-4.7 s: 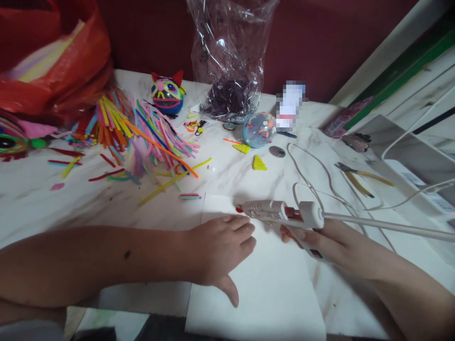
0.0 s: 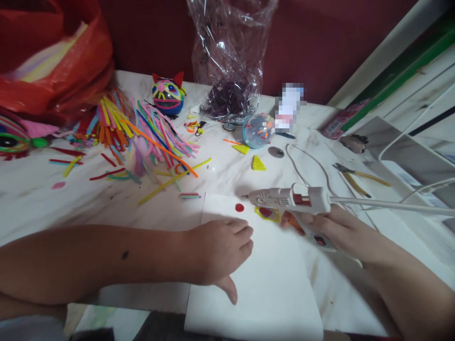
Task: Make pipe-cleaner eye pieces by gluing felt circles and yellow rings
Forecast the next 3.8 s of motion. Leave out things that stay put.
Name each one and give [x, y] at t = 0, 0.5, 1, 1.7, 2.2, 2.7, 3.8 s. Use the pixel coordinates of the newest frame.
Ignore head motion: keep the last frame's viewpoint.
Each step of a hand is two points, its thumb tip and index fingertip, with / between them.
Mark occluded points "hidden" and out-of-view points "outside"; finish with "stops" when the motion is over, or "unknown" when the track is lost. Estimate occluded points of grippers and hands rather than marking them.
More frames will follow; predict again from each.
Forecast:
white hot glue gun: [299, 201] [307, 170] [288, 172] [292, 174] [295, 177] stops
short lavender pipe cleaner piece: [190, 198] [190, 198] [191, 196] [198, 181] [227, 191] [236, 195] [238, 204]
left hand: [239, 301]/[245, 250] [252, 295]/[253, 246] [191, 199]/[190, 198] [200, 186]/[199, 186] [219, 191]/[216, 183] [241, 208]/[226, 210] [237, 214]/[231, 213]
right hand: [298, 213]/[292, 229] [309, 187]/[311, 184] [296, 186]/[302, 185] [312, 170]/[305, 168] [230, 186]/[235, 191] [242, 200]/[234, 194] [249, 208]/[240, 210]

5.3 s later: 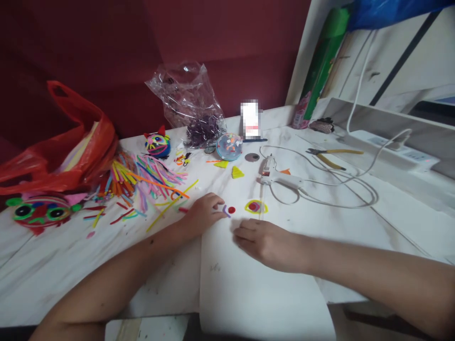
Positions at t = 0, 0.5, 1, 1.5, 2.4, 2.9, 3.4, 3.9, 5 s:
left hand: [224, 214]/[224, 207] [227, 213]/[230, 210] [225, 212]/[229, 209] [226, 213]/[231, 209] [228, 213]/[232, 211] stops
right hand: [241, 245]/[239, 247] [242, 243]/[241, 245] [235, 239]/[232, 228] [235, 241]/[232, 228] [238, 226]/[234, 224] [239, 224]/[237, 225] [239, 224]/[238, 225] [238, 223]/[240, 224] [251, 210]/[251, 216]

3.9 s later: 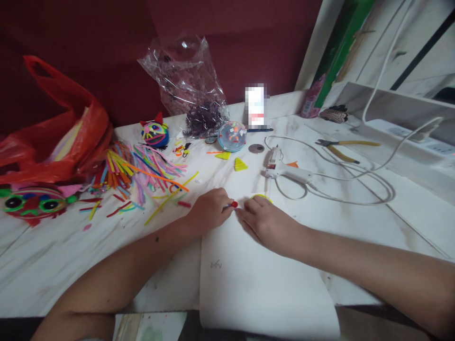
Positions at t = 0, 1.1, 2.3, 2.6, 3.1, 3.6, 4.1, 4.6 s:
right hand: [240, 219]/[242, 220] [254, 205]/[254, 212] [243, 215]/[240, 214] [242, 217]/[241, 214] [241, 220]/[240, 215] [240, 221]/[241, 217] [243, 210]/[236, 204] [246, 206]/[238, 204]

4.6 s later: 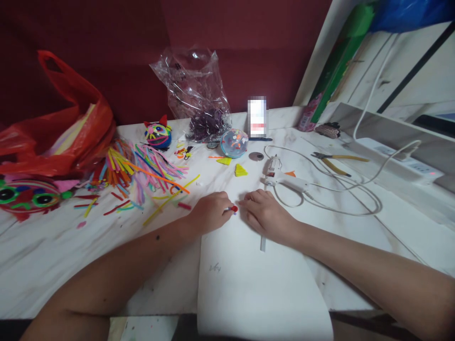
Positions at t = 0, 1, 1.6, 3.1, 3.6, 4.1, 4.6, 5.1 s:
left hand: [231, 210]/[229, 214] [231, 210]/[229, 215] [231, 210]/[231, 214] [229, 211]/[230, 210] [224, 212]/[228, 208] [196, 180]/[196, 184] [180, 201]/[182, 206] [191, 202]/[191, 203]
right hand: [246, 210]/[238, 208] [249, 207]/[241, 204] [248, 204]/[255, 214] [267, 185]/[265, 190] [262, 193]/[259, 197] [261, 197]/[257, 202] [259, 200]/[256, 204] [270, 184]/[267, 186]

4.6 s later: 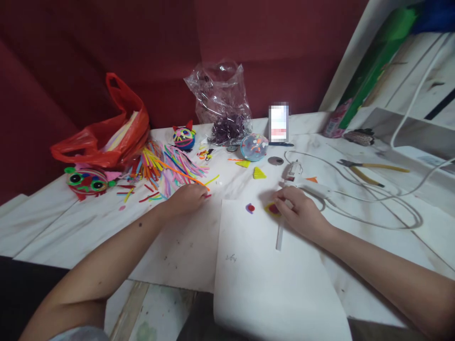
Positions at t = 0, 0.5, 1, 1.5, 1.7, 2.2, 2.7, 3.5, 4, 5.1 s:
short pink pipe cleaner piece: [208, 196] [212, 198] [215, 194] [219, 192] [224, 192] [230, 197] [234, 205] [233, 202] [231, 205] [233, 212]
left hand: [203, 196]/[203, 201] [212, 197]/[211, 198] [208, 198]/[212, 197] [219, 192]/[215, 189] [215, 190]/[215, 189] [226, 200]/[228, 200] [232, 209]/[232, 211] [230, 205]/[230, 207] [232, 201]/[230, 208] [231, 214]/[230, 217]
right hand: [278, 200]/[274, 204] [290, 186]/[286, 187] [282, 195]/[278, 197] [231, 193]/[229, 194] [230, 190]/[230, 196] [236, 196]/[235, 202] [240, 205]/[239, 211] [236, 202]/[245, 211] [236, 200]/[241, 209] [237, 216]/[241, 227]

